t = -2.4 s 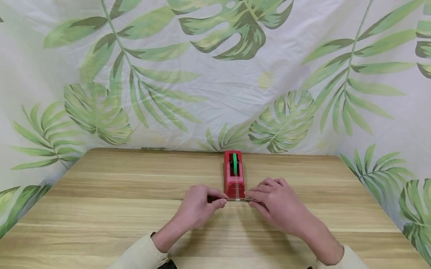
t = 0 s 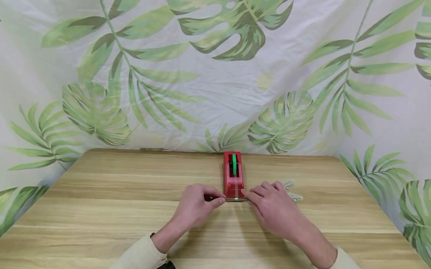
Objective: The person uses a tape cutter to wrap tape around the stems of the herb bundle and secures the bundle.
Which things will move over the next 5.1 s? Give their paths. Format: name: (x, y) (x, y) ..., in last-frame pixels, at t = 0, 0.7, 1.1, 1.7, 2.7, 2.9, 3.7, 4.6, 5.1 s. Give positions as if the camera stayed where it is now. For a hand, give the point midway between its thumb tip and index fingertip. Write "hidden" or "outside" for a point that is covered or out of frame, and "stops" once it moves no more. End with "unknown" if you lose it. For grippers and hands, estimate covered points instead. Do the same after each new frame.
left hand: (217, 199) (219, 195) (219, 200) (218, 199) (216, 198) (217, 197) (219, 193) (219, 193) (219, 185)
right hand: (238, 198) (240, 198) (240, 196) (239, 196) (242, 198) (241, 198) (237, 197) (231, 194) (228, 193)

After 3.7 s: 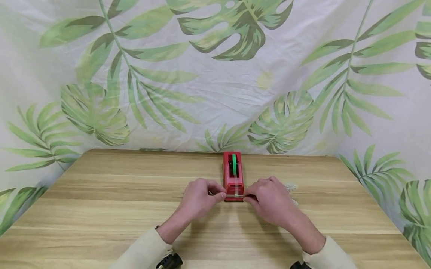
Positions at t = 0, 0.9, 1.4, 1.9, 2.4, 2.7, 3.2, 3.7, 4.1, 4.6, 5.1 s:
left hand: (218, 193) (218, 193) (219, 185) (226, 182) (227, 184) (227, 185) (226, 185) (224, 183) (223, 184) (224, 184) (228, 184)
right hand: (237, 198) (231, 195) stops

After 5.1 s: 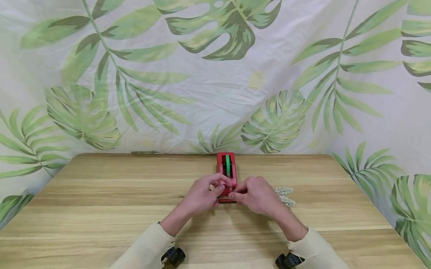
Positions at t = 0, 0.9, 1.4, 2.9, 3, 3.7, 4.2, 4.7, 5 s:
dried herb bundle: (241, 197) (241, 197) (242, 197) (245, 185) stops
right hand: (223, 197) (223, 197) (224, 199) (229, 186) (228, 185) (226, 187) (228, 184) (227, 186) (227, 188)

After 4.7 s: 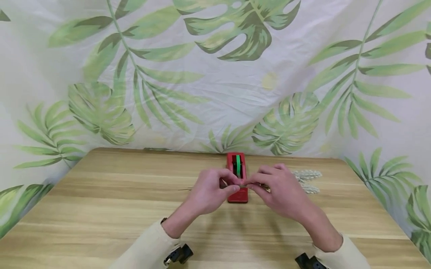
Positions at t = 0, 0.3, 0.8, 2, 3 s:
dried herb bundle: (255, 185) (255, 185) (256, 186) (259, 203) (258, 222)
left hand: (231, 187) (232, 186) (232, 186) (223, 203) (206, 219)
right hand: (238, 186) (238, 188) (238, 188) (272, 205) (276, 219)

